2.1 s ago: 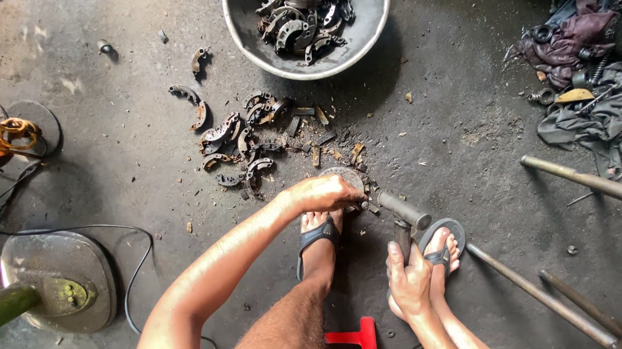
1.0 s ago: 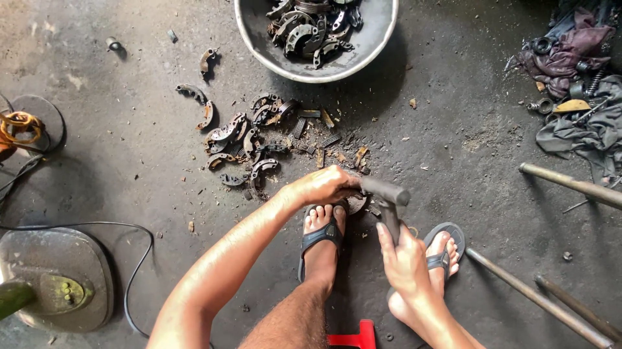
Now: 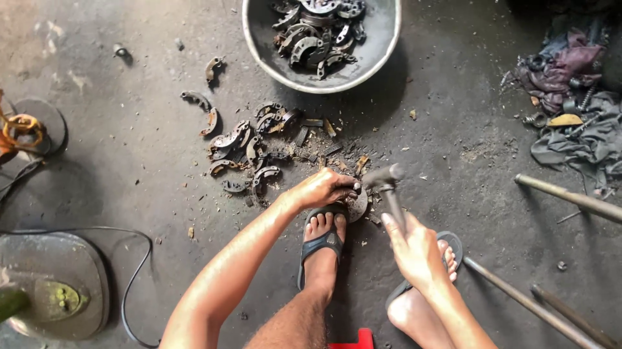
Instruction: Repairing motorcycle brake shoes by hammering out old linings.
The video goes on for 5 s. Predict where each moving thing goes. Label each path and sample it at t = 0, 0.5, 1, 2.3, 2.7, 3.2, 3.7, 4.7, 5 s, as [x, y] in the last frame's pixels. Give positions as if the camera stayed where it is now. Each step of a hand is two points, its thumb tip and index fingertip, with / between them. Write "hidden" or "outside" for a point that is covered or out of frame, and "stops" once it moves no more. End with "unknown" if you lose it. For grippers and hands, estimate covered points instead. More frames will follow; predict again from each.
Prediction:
metal hammer: [390, 194] [397, 205] [397, 210] [387, 191] [383, 192] [386, 201] [380, 203] [362, 188] [364, 189]
small steel chisel: [352, 187] [359, 201] [359, 200] [348, 195] [348, 188] [348, 200] [352, 202] [339, 189] [339, 191]
left hand: [353, 193]/[361, 184] [358, 206]/[365, 198] [357, 206]/[366, 195] [345, 196]/[358, 184] [345, 197]/[354, 183] [344, 207]/[354, 192] [343, 208]/[356, 196] [341, 194]/[345, 185] [340, 198]/[347, 185]
right hand: [384, 220]/[392, 231] [388, 231]/[391, 246] [390, 234]/[391, 249] [386, 216]/[399, 227] [378, 218]/[390, 226] [380, 228]/[389, 242] [378, 228]/[388, 237] [363, 210]/[375, 213] [365, 213]/[377, 216]

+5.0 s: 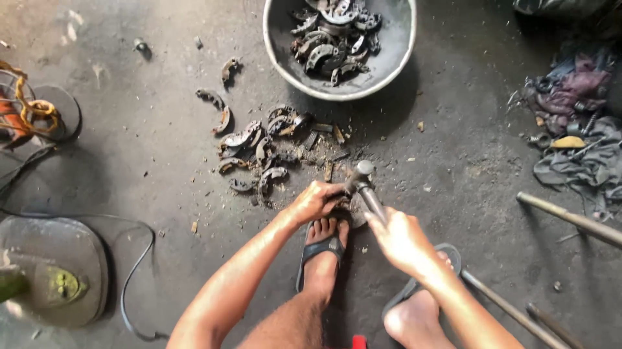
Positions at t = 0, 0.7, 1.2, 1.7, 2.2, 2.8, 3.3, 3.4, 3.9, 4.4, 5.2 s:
metal hammer: [366, 192] [376, 203] [371, 199] [371, 190] [364, 180] [369, 186] [355, 198] [357, 196] [354, 189] [355, 192] [358, 208]
left hand: [340, 201]/[348, 189] [335, 212]/[349, 196] [339, 210]/[350, 196] [340, 197]/[344, 186] [339, 200]/[343, 190] [335, 201]/[338, 190] [337, 207]/[337, 198] [336, 206]/[338, 196] [335, 205]/[338, 194] [333, 204]/[339, 193] [329, 208]/[335, 199]
right hand: [366, 215]/[377, 220] [373, 228]/[384, 241] [370, 225]/[382, 231] [372, 210]/[379, 213] [360, 211]/[368, 209] [365, 212]/[382, 218] [360, 225]/[375, 231] [361, 223]/[374, 228] [362, 218]/[374, 223] [359, 215]/[371, 215] [358, 228]/[368, 224]

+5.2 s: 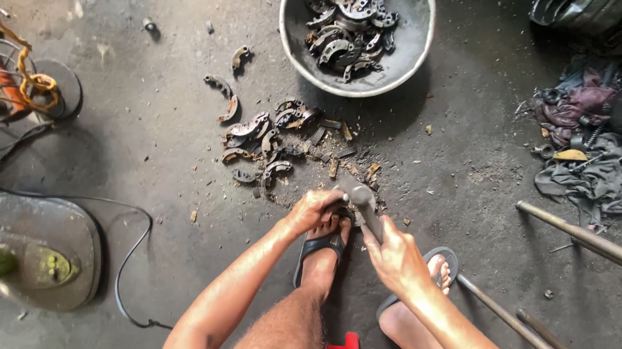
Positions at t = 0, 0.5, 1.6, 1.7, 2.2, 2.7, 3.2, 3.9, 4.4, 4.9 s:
metal hammer: [366, 209] [386, 205] [374, 208] [379, 218] [377, 225] [372, 216] [357, 206] [339, 172] [338, 187] [364, 192]
small steel chisel: [340, 201] [340, 202] [346, 201] [347, 200] [336, 198] [325, 194] [328, 196] [323, 191] [321, 194] [318, 196]
left hand: [333, 208]/[339, 199] [335, 210]/[344, 198] [338, 208]/[352, 194] [338, 208]/[351, 194] [330, 207]/[339, 193] [330, 200]/[331, 190] [331, 202]/[332, 192] [329, 196]/[331, 185] [327, 197]/[329, 187] [326, 198]/[327, 188]
right hand: [366, 229]/[375, 225] [379, 231]/[390, 233] [374, 235]/[385, 234] [377, 234]/[389, 234] [373, 249]/[383, 244] [371, 240]/[384, 232] [356, 228]/[367, 226] [343, 203]/[359, 203] [346, 205]/[363, 202] [366, 220]/[381, 227]

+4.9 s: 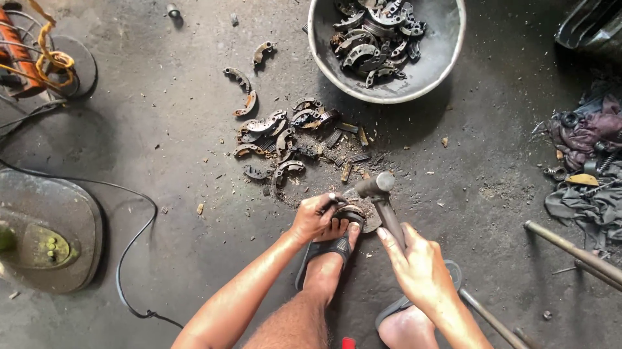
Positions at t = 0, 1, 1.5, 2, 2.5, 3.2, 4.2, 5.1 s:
metal hammer: [382, 204] [347, 204] [365, 216] [389, 197] [376, 201] [419, 202] [421, 197] [420, 195]
small steel chisel: [328, 202] [330, 208] [320, 193] [347, 191] [344, 198] [339, 204] [331, 211] [352, 205]
curved brake shoe with worn lining: [349, 211] [349, 211] [349, 211] [349, 211] [349, 211] [352, 213] [352, 226] [358, 213]
left hand: [336, 204]/[338, 195] [342, 217]/[339, 211] [333, 198]/[333, 191] [350, 199]/[354, 188] [350, 204]/[357, 194] [341, 208]/[342, 196] [345, 230]/[338, 208] [363, 222]/[355, 201]
right hand: [383, 232]/[396, 240] [357, 231]/[372, 229] [369, 244]/[381, 241] [390, 225]/[403, 231] [379, 225]/[390, 225] [418, 216]/[428, 228] [421, 214]/[434, 219] [420, 213]/[433, 219]

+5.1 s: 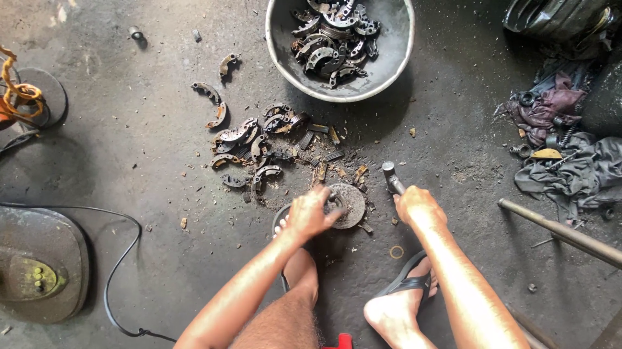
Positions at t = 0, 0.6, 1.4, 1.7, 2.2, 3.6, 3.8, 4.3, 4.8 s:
metal hammer: [394, 180] [391, 181] [390, 180] [389, 179] [389, 180] [391, 230] [389, 228] stops
small steel chisel: [328, 198] [314, 190] [328, 194] [324, 195] [322, 202] [341, 206] stops
curved brake shoe with worn lining: [335, 205] [320, 189] [339, 201] [336, 204] [329, 212] stops
left hand: [341, 212]/[331, 193] [311, 196]/[308, 185] [330, 204]/[327, 186] [320, 202]/[320, 190] [320, 209]/[315, 197] [332, 215]/[347, 199] [335, 215]/[348, 199] stops
right hand: [395, 197]/[409, 202] [393, 198]/[406, 201] [392, 197]/[404, 201] [391, 197]/[402, 200] [391, 197]/[403, 201] [384, 251]/[390, 248] [380, 251]/[386, 248] [376, 248]/[383, 242] [374, 243]/[384, 243]

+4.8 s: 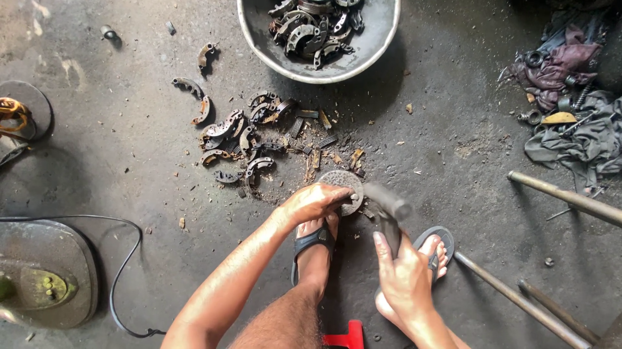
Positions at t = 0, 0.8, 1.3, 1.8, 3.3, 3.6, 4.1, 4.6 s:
metal hammer: [389, 219] [371, 233] [365, 235] [367, 249] [366, 234] [365, 222] [373, 221] [374, 218]
small steel chisel: [347, 198] [339, 211] [340, 208] [316, 195] [343, 201] [340, 198] [341, 193] [344, 195]
left hand: [339, 205]/[352, 192] [331, 215]/[345, 201] [329, 215]/[344, 202] [317, 202]/[327, 190] [335, 210]/[350, 199] [332, 203]/[348, 190] [334, 202]/[345, 186] [339, 199]/[349, 190]
right hand: [375, 238]/[386, 236] [367, 256]/[382, 247] [359, 256]/[370, 256] [363, 270]/[377, 259] [364, 252]/[381, 242] [365, 244]/[374, 240] [367, 244]/[376, 251] [367, 240]/[376, 247]

